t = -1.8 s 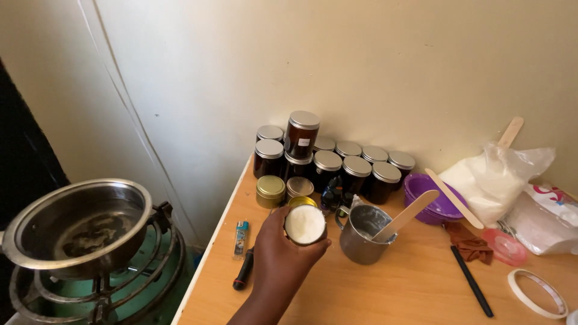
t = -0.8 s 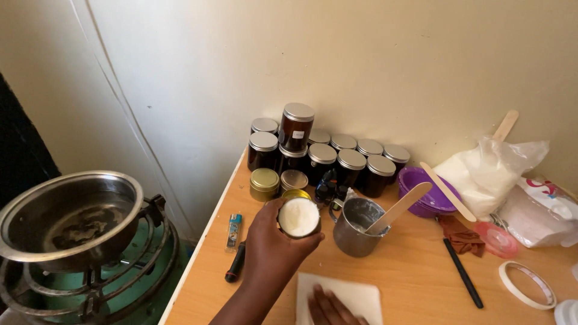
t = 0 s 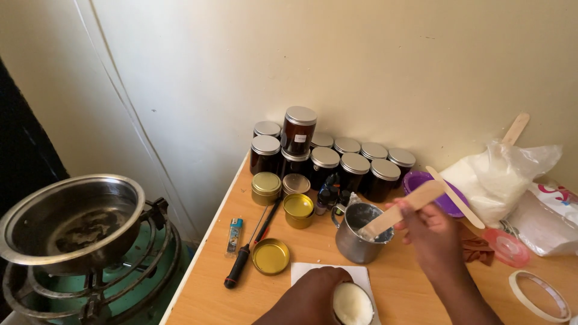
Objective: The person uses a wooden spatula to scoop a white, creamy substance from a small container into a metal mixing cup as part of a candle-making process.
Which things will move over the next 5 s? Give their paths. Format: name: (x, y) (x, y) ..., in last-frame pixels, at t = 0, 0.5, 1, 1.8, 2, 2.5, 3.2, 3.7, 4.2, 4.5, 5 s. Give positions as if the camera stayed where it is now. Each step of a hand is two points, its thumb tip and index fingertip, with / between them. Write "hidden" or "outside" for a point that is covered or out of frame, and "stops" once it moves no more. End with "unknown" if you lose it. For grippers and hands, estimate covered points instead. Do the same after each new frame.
wooden spatula with waxy tip: (403, 209) (435, 225) (431, 238) (437, 232) (444, 232) (457, 233) (443, 231) (429, 234) (446, 232) (446, 234) (451, 232)
left hand: outside/(356, 283) outside/(345, 278) (360, 265)/(338, 221) (381, 255)/(357, 198) (381, 255)/(356, 198) (382, 254)/(357, 199) stops
right hand: (403, 205)/(395, 202) (461, 217)/(444, 213) (452, 232)/(442, 223) (438, 227)/(442, 227) (445, 226)/(451, 226) (459, 225)/(468, 225) (450, 225)/(454, 226) (448, 224)/(441, 228) (462, 223)/(452, 226) (456, 227)/(454, 227) (459, 226)/(460, 226)

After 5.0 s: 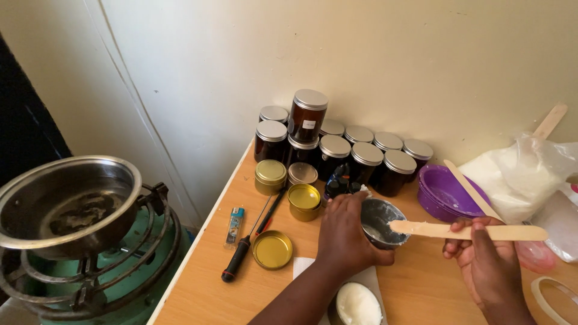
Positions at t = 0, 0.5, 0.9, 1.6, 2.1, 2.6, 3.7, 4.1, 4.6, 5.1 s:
wooden spatula with waxy tip: (468, 231) (483, 234) (481, 229) (441, 231) (475, 235) (473, 211) (463, 209) (446, 224) (492, 224) (436, 222)
right hand: (476, 224)/(477, 225) (493, 227)/(496, 231) (509, 223)/(492, 221) (455, 224)/(452, 225) (491, 227)/(490, 229) (470, 201)/(457, 207) (478, 197)/(468, 205) (462, 215)/(463, 214) (513, 213)/(512, 212) (449, 217)/(446, 218)

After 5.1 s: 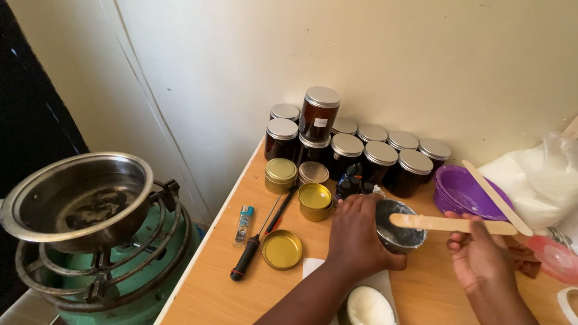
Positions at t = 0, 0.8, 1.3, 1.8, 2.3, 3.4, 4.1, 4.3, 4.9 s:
wooden spatula with waxy tip: (453, 224) (438, 222) (477, 226) (499, 207) (491, 209) (471, 223) (475, 214) (474, 216) (517, 218)
left hand: (401, 258)/(381, 198) (401, 261)/(380, 199) (401, 260)/(381, 198) (400, 262)/(379, 199) (400, 262)/(379, 202) (400, 262)/(380, 200) (400, 262)/(378, 199) (400, 261)/(379, 200) (415, 264)/(373, 178)
right hand: (468, 219)/(465, 220) (457, 215)/(455, 214) (493, 222)/(493, 221) (540, 198)/(516, 206) (492, 199)/(475, 202) (491, 212)/(489, 212) (494, 197)/(490, 202) (495, 205)/(495, 210) outside/(533, 197)

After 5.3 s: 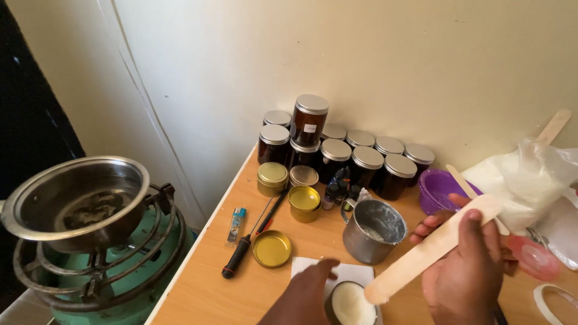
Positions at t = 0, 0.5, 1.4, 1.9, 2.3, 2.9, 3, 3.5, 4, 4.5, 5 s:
small tin of white wax: (352, 304) (362, 305) (360, 301) (359, 301) (364, 304) (360, 302) (360, 303) (362, 305) (362, 309) stops
white paper napkin: (339, 278) (339, 268) outside stops
wooden spatula with waxy tip: (433, 249) (426, 254) (426, 254) (409, 263) (433, 254) (415, 258) (412, 257) (420, 257) (429, 256) (418, 260) (426, 262)
left hand: (357, 318)/(344, 265) (361, 323)/(363, 282) (359, 314)/(364, 290) (354, 314)/(365, 294) (356, 323)/(363, 272) (352, 314)/(361, 290) (354, 313)/(362, 293) (354, 315)/(363, 293) outside/(358, 289) outside/(358, 287) outside/(360, 289)
right hand: (474, 212)/(452, 199) (476, 212)/(446, 216) (473, 213)/(446, 226) (446, 218)/(430, 230) (481, 210)/(458, 226) (465, 220)/(440, 234) (457, 216)/(435, 231) (461, 223)/(436, 240) (473, 217)/(447, 234) (448, 224)/(426, 238) (449, 253)/(420, 264)

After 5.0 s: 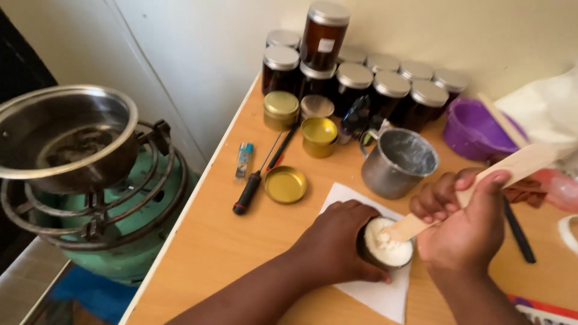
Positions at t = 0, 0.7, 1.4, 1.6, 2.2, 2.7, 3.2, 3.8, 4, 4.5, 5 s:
small tin of white wax: (387, 243) (385, 246) (384, 244) (383, 244) (378, 239) (377, 234) stops
wooden spatula with waxy tip: (471, 190) (476, 202) (471, 191) (487, 197) (478, 200) (490, 191) (493, 194) (494, 193) (489, 191) (487, 192) (473, 191)
left hand: (385, 288)/(381, 224) (380, 283)/(382, 224) (383, 287)/(375, 208) (380, 280)/(379, 224) (373, 273)/(377, 224) (377, 273)/(369, 210) (377, 272)/(374, 217) stops
right hand: (507, 178)/(460, 194) (511, 186)/(464, 192) (499, 173)/(467, 172) (532, 181)/(499, 176) (483, 187)/(462, 191) (523, 178)/(483, 181) (524, 181)/(487, 181) (545, 175)/(503, 177) (526, 174)/(487, 179) (523, 172)/(487, 178) (510, 171)/(474, 178)

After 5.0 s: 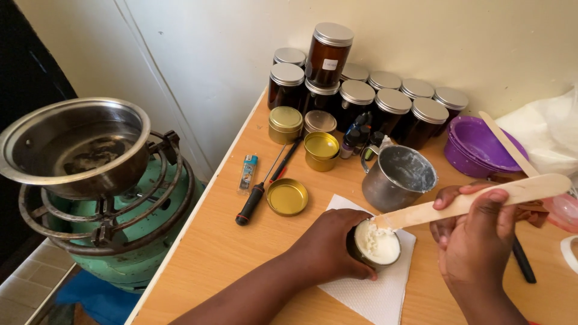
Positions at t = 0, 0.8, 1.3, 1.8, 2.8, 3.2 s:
wooden spatula with waxy tip: (470, 204) (497, 206) (457, 203) (487, 204) (492, 206) (469, 203)
left hand: (375, 281)/(377, 227) (374, 281)/(367, 203) (367, 273)/(376, 217) (371, 277)/(370, 206) (377, 277)/(377, 215) (368, 276)/(377, 211)
right hand: (505, 186)/(471, 191) (534, 195)/(493, 194) (492, 188)/(457, 193) (523, 194)/(484, 193) (517, 200)/(481, 199) (508, 185)/(474, 190)

